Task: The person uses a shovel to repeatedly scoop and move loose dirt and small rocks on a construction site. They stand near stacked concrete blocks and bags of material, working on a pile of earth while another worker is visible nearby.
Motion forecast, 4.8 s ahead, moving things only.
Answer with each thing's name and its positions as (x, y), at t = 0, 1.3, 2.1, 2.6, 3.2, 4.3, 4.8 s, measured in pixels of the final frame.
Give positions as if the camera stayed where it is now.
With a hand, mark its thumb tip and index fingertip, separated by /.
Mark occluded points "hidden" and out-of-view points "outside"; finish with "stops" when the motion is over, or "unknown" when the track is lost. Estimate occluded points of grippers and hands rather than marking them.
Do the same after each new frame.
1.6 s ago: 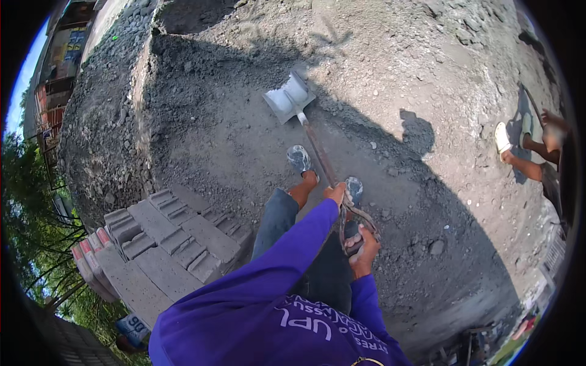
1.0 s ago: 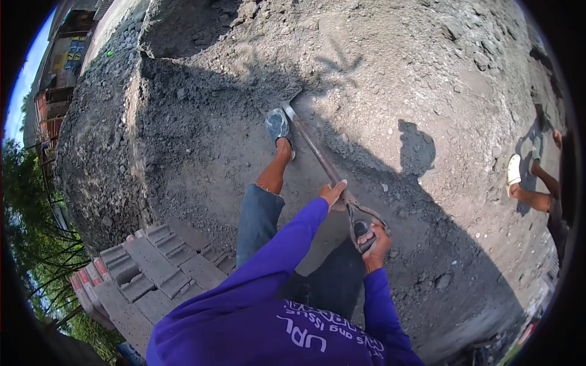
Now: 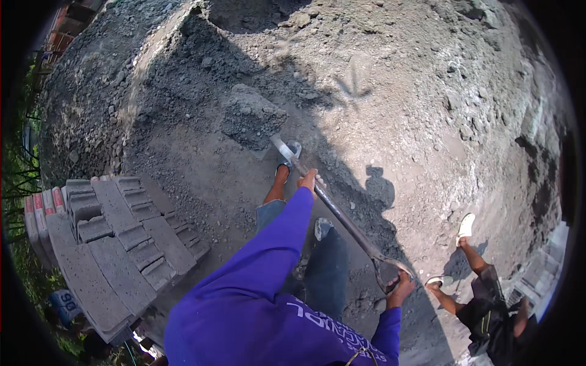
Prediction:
metal shovel with D-handle: (316, 186) (330, 212) (312, 142) (314, 130) (309, 143) (311, 229) (317, 207)
left hand: (315, 168)/(314, 172) (339, 211)/(338, 219) (331, 166)/(330, 171) (318, 132)/(316, 144) (303, 129)/(302, 134) (320, 231)/(315, 234) (320, 224)/(316, 226)
right hand: (402, 271)/(402, 270) (379, 291)/(380, 293) (358, 190)/(361, 188) (380, 188)/(380, 190) (415, 185)/(419, 185) (331, 336)/(327, 336) (328, 277)/(325, 279)

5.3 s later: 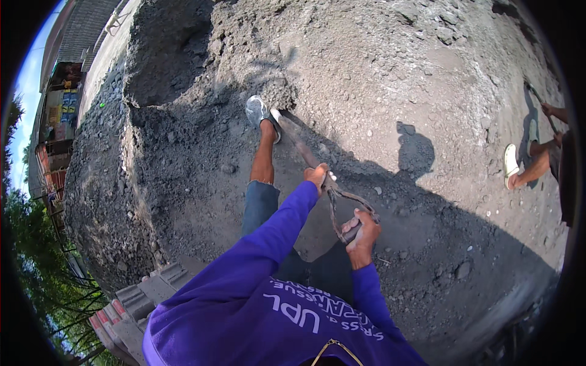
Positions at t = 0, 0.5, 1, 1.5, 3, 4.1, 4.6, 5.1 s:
metal shovel with D-handle: (309, 157) (307, 152) (310, 165) (327, 246) (219, 172) (165, 246) (216, 246) (347, 252)
left hand: (327, 163)/(327, 169) (309, 140)/(309, 146) (307, 146)/(307, 150) (319, 230)/(324, 231) (256, 144)/(267, 149) (206, 228)/(212, 230) (238, 212)/(252, 212) (357, 242)/(357, 247)
right hand: (358, 212)/(359, 211) (379, 227)/(376, 230) (414, 242)/(414, 240) (506, 202)/(505, 197) (238, 304)/(193, 264) (147, 334)/(134, 300) outside (435, 316)/(434, 319)

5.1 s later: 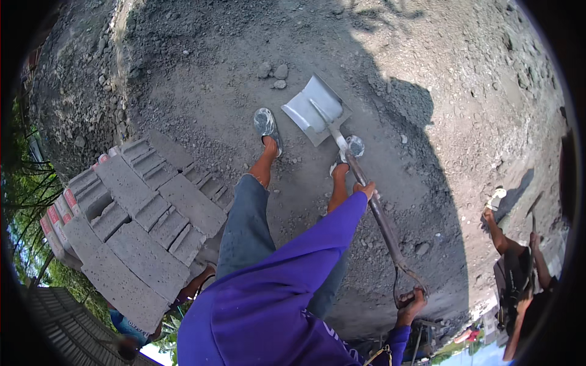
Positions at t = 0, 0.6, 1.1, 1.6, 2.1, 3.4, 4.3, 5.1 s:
metal shovel with D-handle: (364, 186) (236, 64) (293, 90) (184, 47) (126, 63) (305, 113) (302, 61) (350, 131)
angular gray rock: (264, 70) (135, 15) (196, 14) (158, 2) hidden hidden hidden hidden
rounded gray rock: (281, 71) (149, 6) (212, 9) outside hidden hidden hidden hidden
small gray rock: (279, 84) (140, 30) (198, 35) (149, 17) hidden hidden hidden hidden
left hand: (373, 180)/(370, 184) (244, 50)/(241, 55) (320, 90)/(318, 99) (213, 38)/(219, 47) (152, 41)/(160, 46) (325, 154)/(322, 155) (303, 43)/(302, 51) (320, 105)/(321, 111)
right hand: (417, 287)/(416, 289) (365, 146)/(364, 148) (431, 244)/(428, 248) (257, 195)/(261, 195) (103, 111)/(112, 106) (344, 218)/(344, 216) (371, 158)/(370, 158) (498, 188)/(502, 190)

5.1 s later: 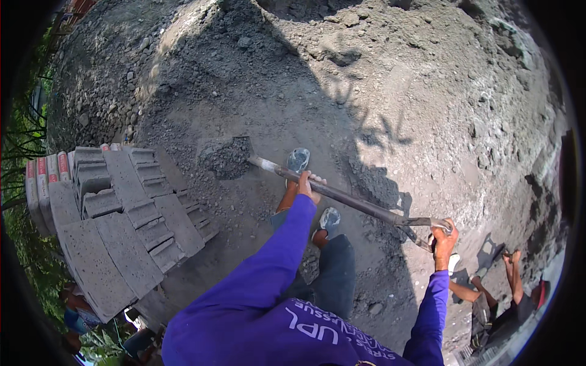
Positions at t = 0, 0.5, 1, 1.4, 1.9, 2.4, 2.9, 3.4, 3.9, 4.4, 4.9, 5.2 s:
metal shovel with D-handle: (325, 190) (305, 253) (342, 192) (339, 171) (347, 124) (333, 124) (340, 142) (318, 244) (302, 260) (323, 170) (318, 164) (306, 139)
left hand: (307, 171)/(307, 175) (269, 246)/(273, 248) (346, 190)/(343, 195) (342, 198)/(339, 200) (360, 143)/(355, 150) (337, 111)/(333, 114) (338, 127)/(337, 131) (282, 226)/(282, 231) (285, 243)/(287, 245) (333, 175)/(329, 183) (326, 174)/(324, 179) (313, 147)/(312, 151)
right hand: (432, 228)/(435, 229) (386, 230)/(390, 222) (373, 270)/(372, 273) (358, 245)/(357, 248) (378, 181)/(377, 181) (367, 208)/(366, 209) (405, 241)/(405, 240) (422, 245)/(428, 244) (384, 281)/(387, 262) (370, 238)/(374, 232) (359, 224)/(359, 221) (343, 191)/(347, 187)

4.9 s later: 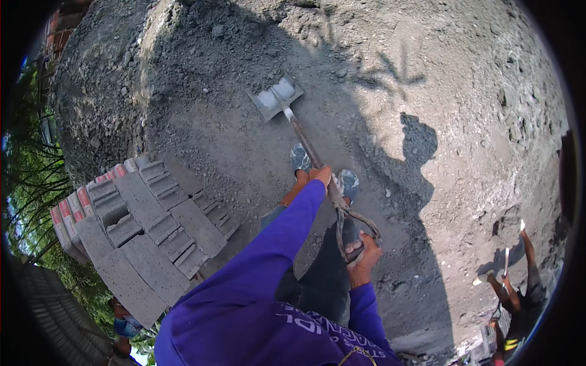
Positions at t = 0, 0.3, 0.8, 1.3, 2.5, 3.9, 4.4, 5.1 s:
metal shovel with D-handle: (315, 160) (296, 135) (284, 111) (294, 125) (268, 94) (238, 223) (201, 224) (191, 115)
left hand: (329, 166)/(328, 171) (310, 139)/(310, 143) (304, 119)/(304, 124) (317, 144)/(317, 149) (271, 83)/(271, 86) (269, 178)/(276, 182) (194, 167)/(199, 169) (181, 184)/(181, 183)
right hand: (360, 234)/(362, 227) (338, 201)/(346, 191) (328, 177)/(332, 181) (345, 200)/(348, 190) (367, 141)/(370, 143) (228, 352)/(229, 333) (219, 279)/(239, 259) (202, 63)/(260, 52)

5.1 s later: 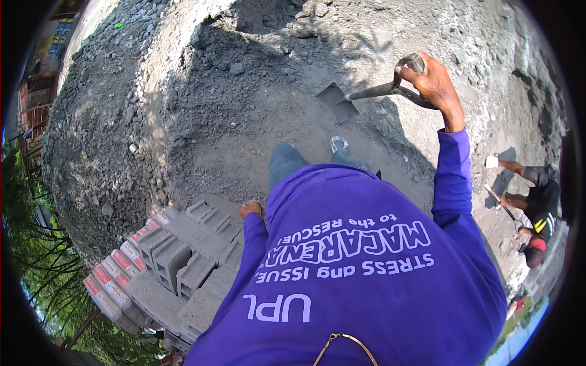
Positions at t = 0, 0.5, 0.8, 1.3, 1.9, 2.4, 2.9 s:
metal shovel with D-handle: (374, 91) (309, 101) (297, 138) (295, 135) (281, 112) (289, 111) (352, 146)
left hand: (255, 202)/(255, 202) (209, 139)/(210, 141) (216, 127)/(218, 128) (239, 124)/(241, 125) (223, 148)/(225, 149) (293, 106)/(299, 117) (365, 150)/(357, 153)
right hand: (404, 69)/(407, 68) (324, 129)/(341, 113) (273, 194)/(293, 171) (278, 188)/(298, 167) (287, 141)/(313, 124) (309, 122)/(324, 95) (433, 167)/(437, 176)

